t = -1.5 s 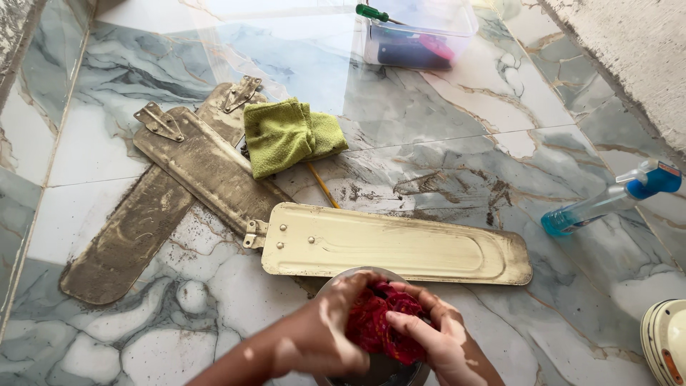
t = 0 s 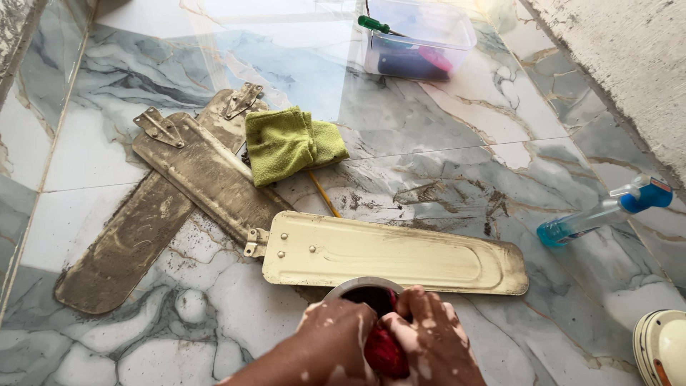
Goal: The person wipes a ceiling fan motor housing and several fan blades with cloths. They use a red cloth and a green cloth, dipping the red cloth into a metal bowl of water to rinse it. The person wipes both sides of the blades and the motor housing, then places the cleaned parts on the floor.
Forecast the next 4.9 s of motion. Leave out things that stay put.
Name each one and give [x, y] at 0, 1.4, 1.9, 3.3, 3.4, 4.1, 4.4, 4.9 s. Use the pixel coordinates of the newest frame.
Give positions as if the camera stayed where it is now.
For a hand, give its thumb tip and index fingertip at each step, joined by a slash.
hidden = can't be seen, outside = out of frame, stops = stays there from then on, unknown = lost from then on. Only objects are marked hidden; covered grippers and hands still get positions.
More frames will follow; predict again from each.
red cloth: [385, 350] [397, 241] [453, 255] [497, 251] [489, 248] [431, 242] [443, 241] [436, 297]
cream fan blade: [392, 255] [413, 249] [404, 252] [406, 255] [402, 256] [382, 238] [392, 226] [386, 294]
left hand: [375, 378]/[365, 345] [306, 291]/[307, 204] [302, 295]/[308, 207] [303, 295]/[311, 209] [304, 299]/[309, 212] [297, 274]/[307, 188] [290, 277]/[299, 176] outside/[264, 277]
right hand: [383, 353]/[389, 313] [393, 249]/[399, 218] [443, 252]/[452, 218] [500, 261]/[497, 232] [488, 257]/[488, 233] [435, 274]/[430, 233] [455, 269]/[445, 236] [454, 321]/[436, 293]

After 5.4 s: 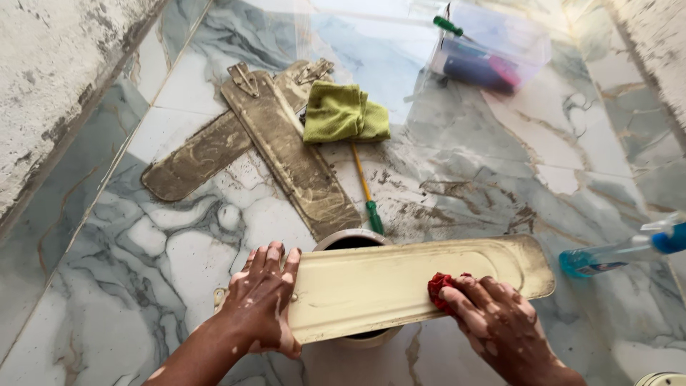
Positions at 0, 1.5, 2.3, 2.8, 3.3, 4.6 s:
red cloth: [444, 292] [463, 254] [400, 256] [429, 258] [404, 227] [403, 244]
cream fan blade: [391, 287] [398, 286] [391, 287] [408, 271] [433, 250] [378, 247]
left hand: [289, 360]/[287, 252] [323, 364]/[324, 235] [370, 356]/[341, 235] [383, 340]/[385, 231] [408, 320]/[385, 211] [321, 312]/[315, 210]
right hand: [458, 316]/[444, 283] [452, 258]/[460, 239] [393, 273]/[397, 250] [424, 272]/[426, 241] [402, 252]/[393, 221] [406, 266]/[389, 242]

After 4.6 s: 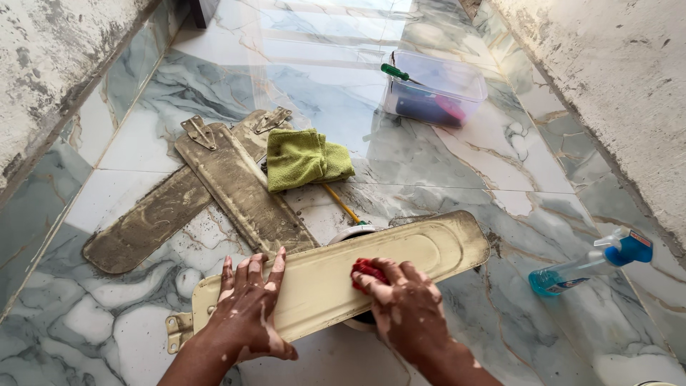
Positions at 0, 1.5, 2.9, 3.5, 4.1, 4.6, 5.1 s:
red cloth: [368, 274] [484, 242] [468, 222] [474, 240] [430, 254] [422, 250] [366, 262]
cream fan blade: [343, 281] [342, 289] [341, 285] [337, 288] [311, 309] [304, 314] [302, 312]
left hand: [289, 362]/[274, 250] [312, 357]/[330, 244] [312, 357]/[327, 243] [318, 358]/[322, 242] [279, 381]/[293, 262] [357, 360]/[338, 250] [349, 351]/[347, 250]
right hand: [373, 298]/[353, 275] [479, 260]/[477, 233] [473, 235]/[463, 216] [489, 228]/[469, 214] [434, 248]/[424, 224] [422, 244]/[416, 222] [379, 287]/[358, 264]

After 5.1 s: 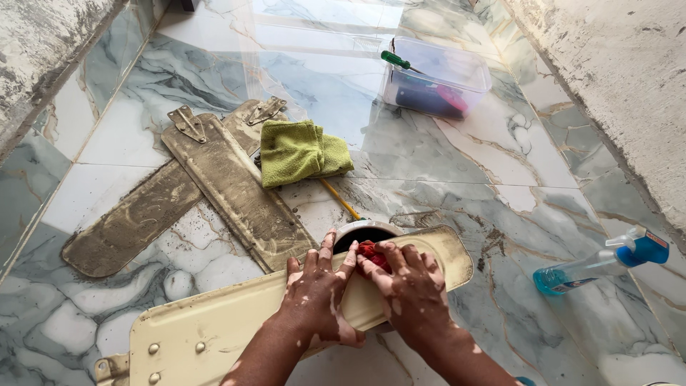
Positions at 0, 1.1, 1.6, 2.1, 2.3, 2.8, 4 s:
red cloth: [373, 257] [448, 235] [384, 242] [426, 236] [447, 232] [405, 232] [439, 243]
cream fan blade: [305, 309] [310, 298] [311, 287] [313, 298] [308, 295] [309, 297] [306, 301]
left hand: [354, 350]/[352, 245] [352, 345]/[356, 240] [334, 324]/[359, 249] [355, 344]/[358, 241] stops
right hand: [386, 284]/[364, 260] [463, 227]/[464, 206] [377, 279]/[372, 236] [426, 261]/[415, 234] [442, 251]/[436, 226] [402, 259]/[399, 233] [431, 257]/[433, 233]

